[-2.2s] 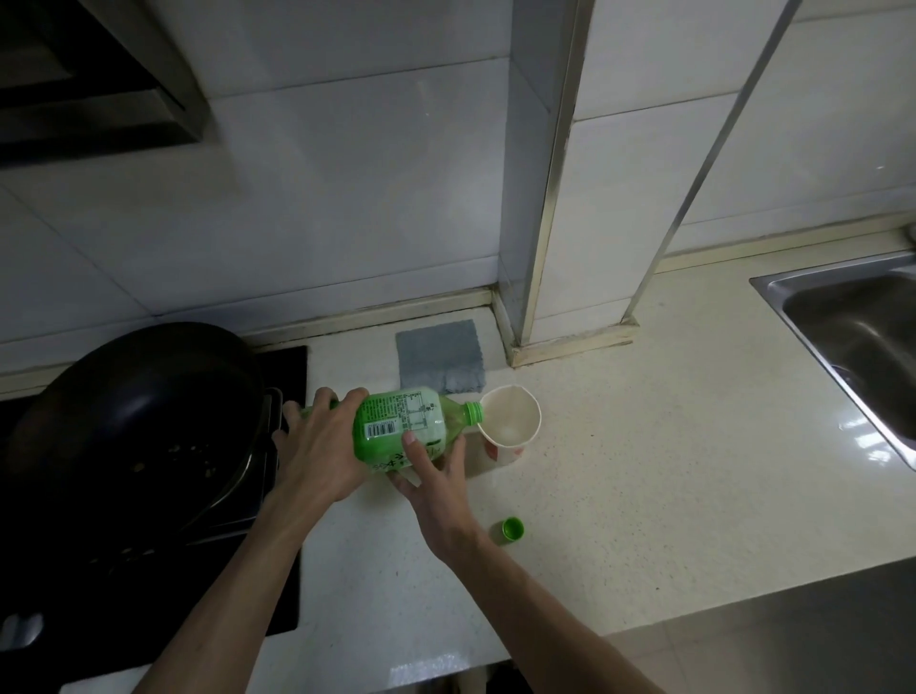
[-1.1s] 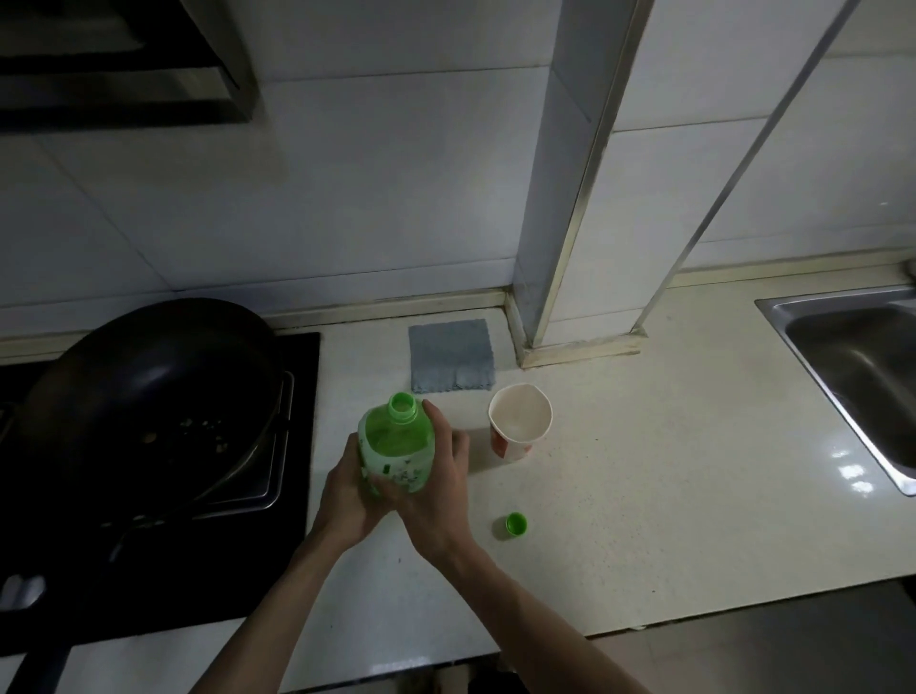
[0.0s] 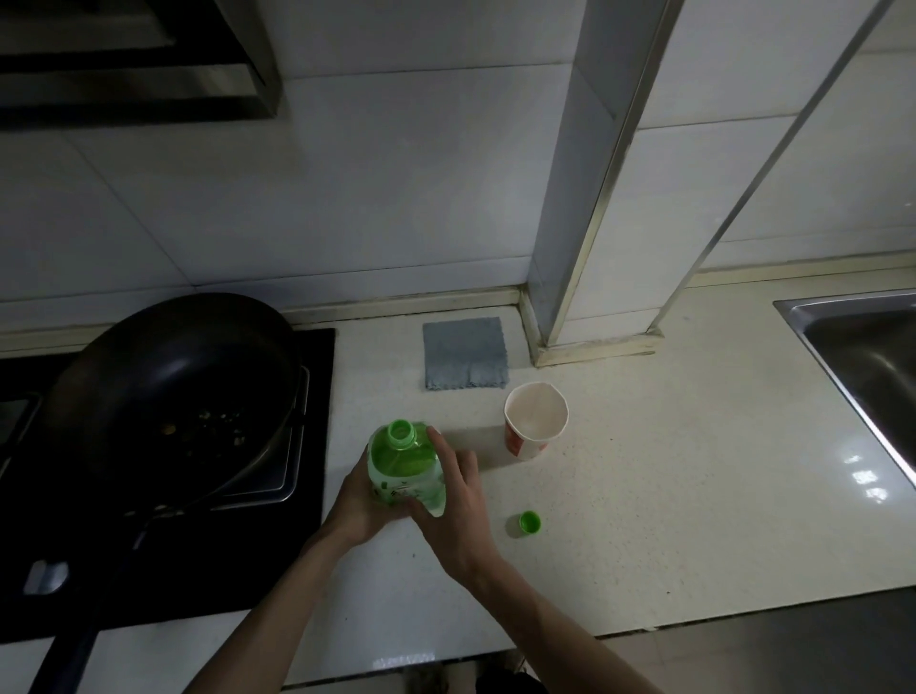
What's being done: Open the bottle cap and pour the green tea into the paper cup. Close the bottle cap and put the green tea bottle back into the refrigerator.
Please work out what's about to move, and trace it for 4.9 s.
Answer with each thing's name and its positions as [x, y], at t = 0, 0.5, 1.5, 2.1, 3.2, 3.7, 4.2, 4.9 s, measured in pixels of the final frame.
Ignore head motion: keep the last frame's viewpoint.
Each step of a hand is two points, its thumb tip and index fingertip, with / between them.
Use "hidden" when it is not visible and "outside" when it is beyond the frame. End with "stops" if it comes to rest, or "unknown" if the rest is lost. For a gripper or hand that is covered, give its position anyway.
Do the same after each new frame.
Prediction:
green bottle cap: [530, 524] [530, 524] [476, 485] [391, 431] [387, 440] stops
left hand: [417, 515]/[400, 457] [410, 516]/[395, 458] [424, 506]/[398, 440] stops
right hand: [406, 497]/[429, 426] [418, 493]/[427, 430] [467, 488]/[462, 469] [390, 443]/[397, 421] [377, 452]/[401, 431] [388, 450]/[379, 420] [395, 453]/[379, 415] [395, 450]/[384, 425]

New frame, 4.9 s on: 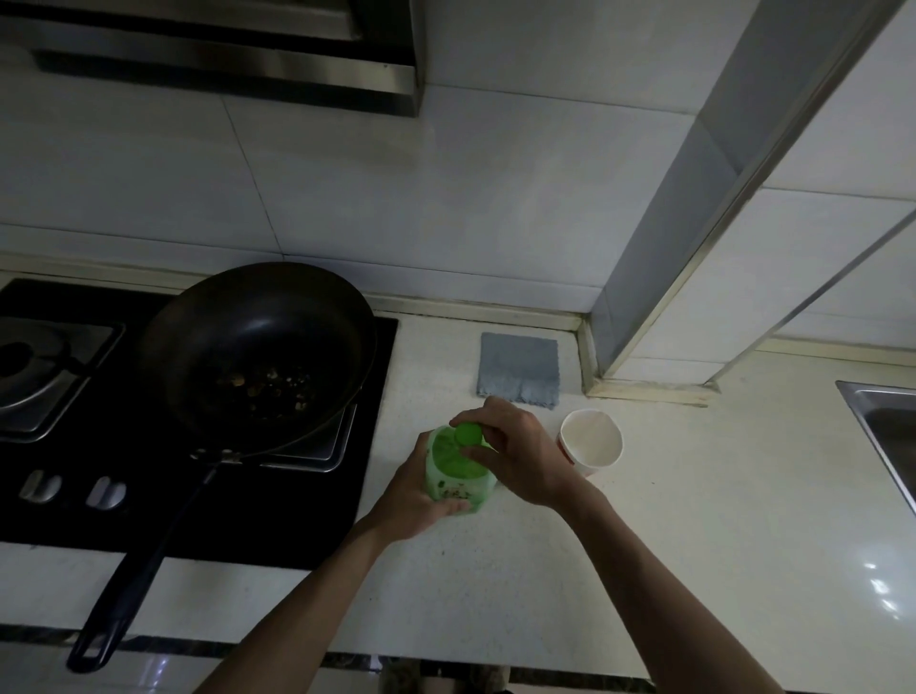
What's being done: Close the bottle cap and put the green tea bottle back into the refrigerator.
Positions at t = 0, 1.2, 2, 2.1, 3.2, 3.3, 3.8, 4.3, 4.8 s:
large green tea bottle: [459, 471] [460, 470] [462, 465] [463, 462] [390, 345] [352, 355] outside hidden hidden
green bottle cap: [468, 434] [468, 432] [470, 432] [480, 423] [411, 224] [368, 213] outside hidden hidden
left hand: [475, 505]/[456, 439] [475, 503]/[455, 437] [466, 513]/[454, 434] [463, 508]/[448, 432] [290, 346]/[357, 375] [242, 357]/[325, 385] outside unknown
right hand: [463, 444]/[456, 419] [466, 438]/[455, 417] [454, 491]/[471, 424] [460, 480]/[480, 420] [372, 376]/[397, 251] [335, 392]/[357, 251] unknown

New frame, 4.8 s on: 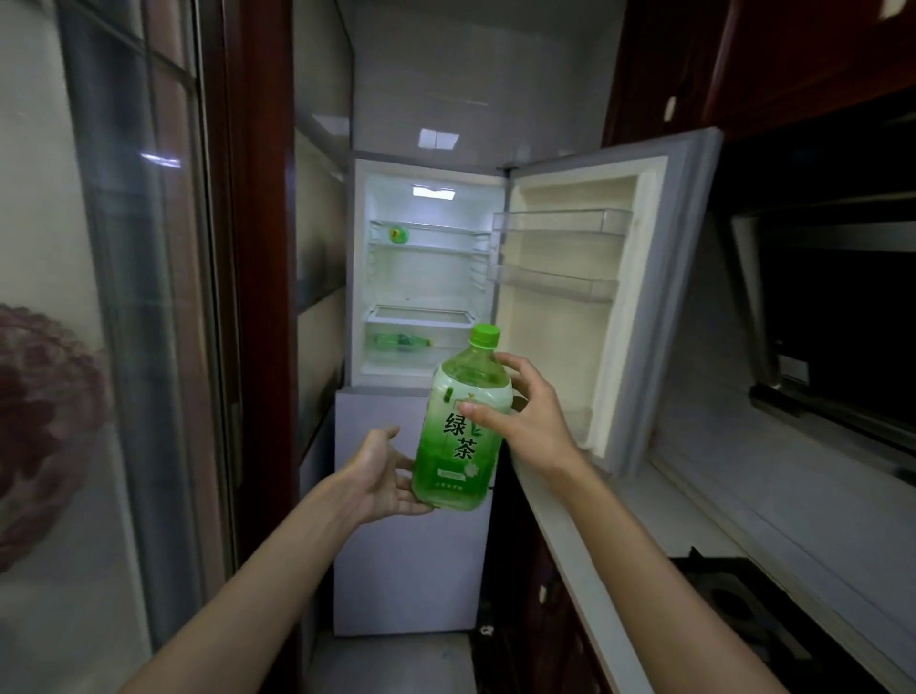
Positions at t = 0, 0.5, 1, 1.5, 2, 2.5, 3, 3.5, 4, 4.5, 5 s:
large green tea bottle: [464, 428] [420, 378] [415, 337] [408, 322] [409, 298] [411, 287] [407, 286] stops
green bottle cap: [484, 336] [427, 308] [419, 283] [414, 277] [414, 261] [416, 253] [411, 255] [406, 258] stops
left hand: [400, 432]/[416, 471] [379, 385]/[390, 418] [382, 350]/[397, 371] [380, 332]/[393, 349] [384, 307]/[396, 323] [387, 296]/[397, 309] [386, 291]/[395, 299] [385, 293]/[394, 300] [385, 292]/[392, 297] [395, 286]/[396, 293] [401, 304]/[395, 298]
right hand: [459, 410]/[487, 357] [413, 358]/[430, 321] [413, 321]/[424, 292] [407, 308]/[415, 286] [407, 285]/[415, 268] [410, 276]/[419, 261] [406, 277]/[413, 264] [402, 279]/[410, 267] [400, 279]/[407, 268] [411, 275]/[419, 266] [418, 299]/[421, 290]

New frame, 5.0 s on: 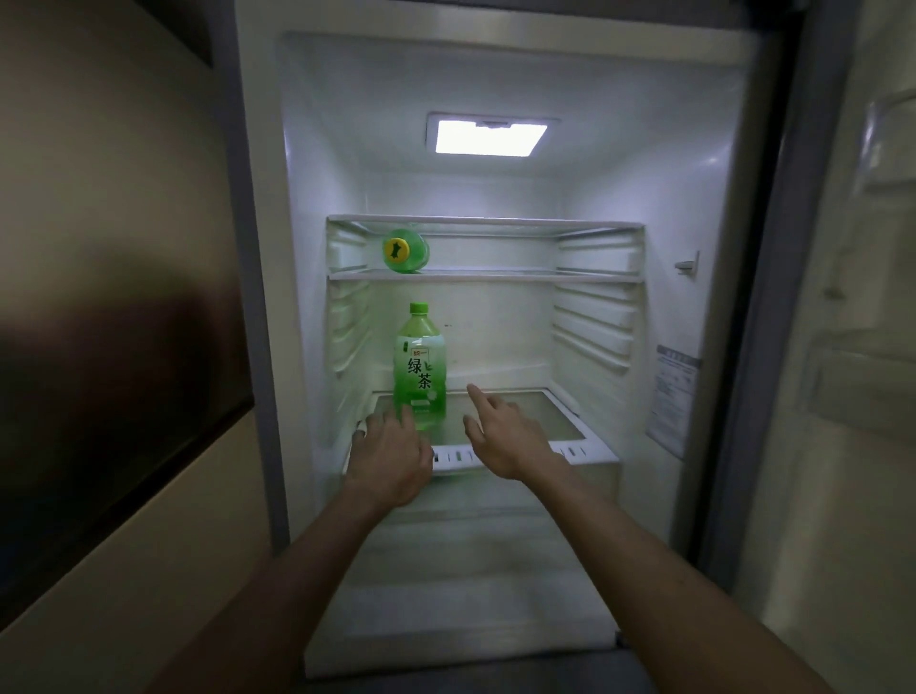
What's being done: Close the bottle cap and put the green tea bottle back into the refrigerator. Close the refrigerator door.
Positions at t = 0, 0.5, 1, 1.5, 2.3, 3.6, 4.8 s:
left hand: [423, 436]/[405, 413] [417, 493]/[396, 470] [494, 617]/[443, 574] outside unknown
right hand: [467, 415]/[471, 383] [491, 478]/[498, 437] [595, 610]/[587, 516] outside unknown

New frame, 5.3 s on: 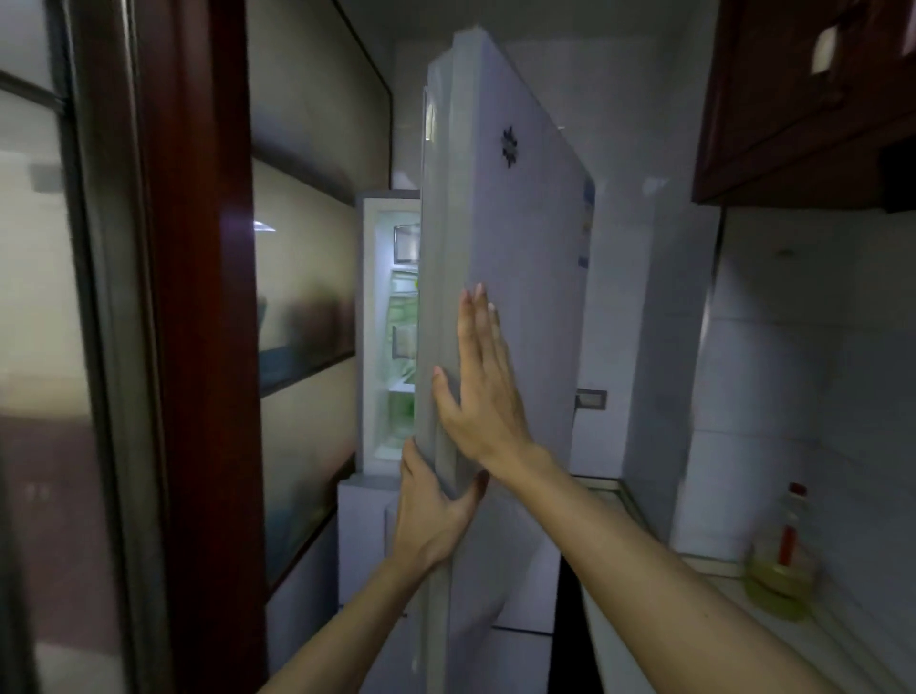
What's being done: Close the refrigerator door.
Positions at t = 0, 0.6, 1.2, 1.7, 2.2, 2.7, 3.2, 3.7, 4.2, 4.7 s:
upper refrigerator door: [508, 329] [449, 342] [437, 334] [444, 323] [448, 320] [445, 313] [441, 313] [445, 331] stops
left hand: [492, 468]/[432, 434] [364, 415]/[336, 395] [341, 390]/[327, 373] [341, 376]/[335, 362] [348, 369]/[342, 362] [351, 368]/[342, 360] [352, 366]/[344, 358] [352, 380]/[339, 354] [345, 419]/[333, 397] [353, 440]/[341, 426]
right hand: [436, 366]/[472, 293] [325, 341]/[346, 291] [311, 332]/[325, 291] [317, 327]/[330, 293] [329, 326]/[338, 293] [333, 325]/[340, 293] [335, 325]/[342, 293] [348, 340]/[346, 314] [370, 403]/[380, 380] [382, 428]/[397, 402]

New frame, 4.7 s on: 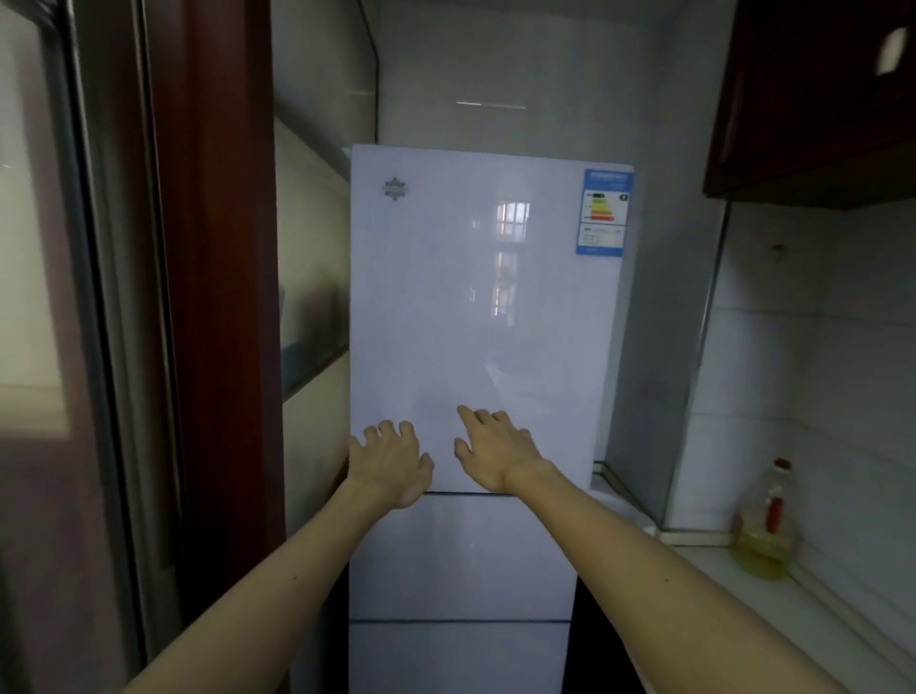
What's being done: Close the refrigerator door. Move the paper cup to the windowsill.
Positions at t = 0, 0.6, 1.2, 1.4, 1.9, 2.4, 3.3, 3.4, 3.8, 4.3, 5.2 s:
left hand: [424, 451]/[400, 436] [518, 572]/[478, 549] [562, 670]/[505, 630] outside outside unknown
right hand: [457, 437]/[463, 406] [565, 566]/[558, 509] [735, 686]/[710, 584] outside unknown

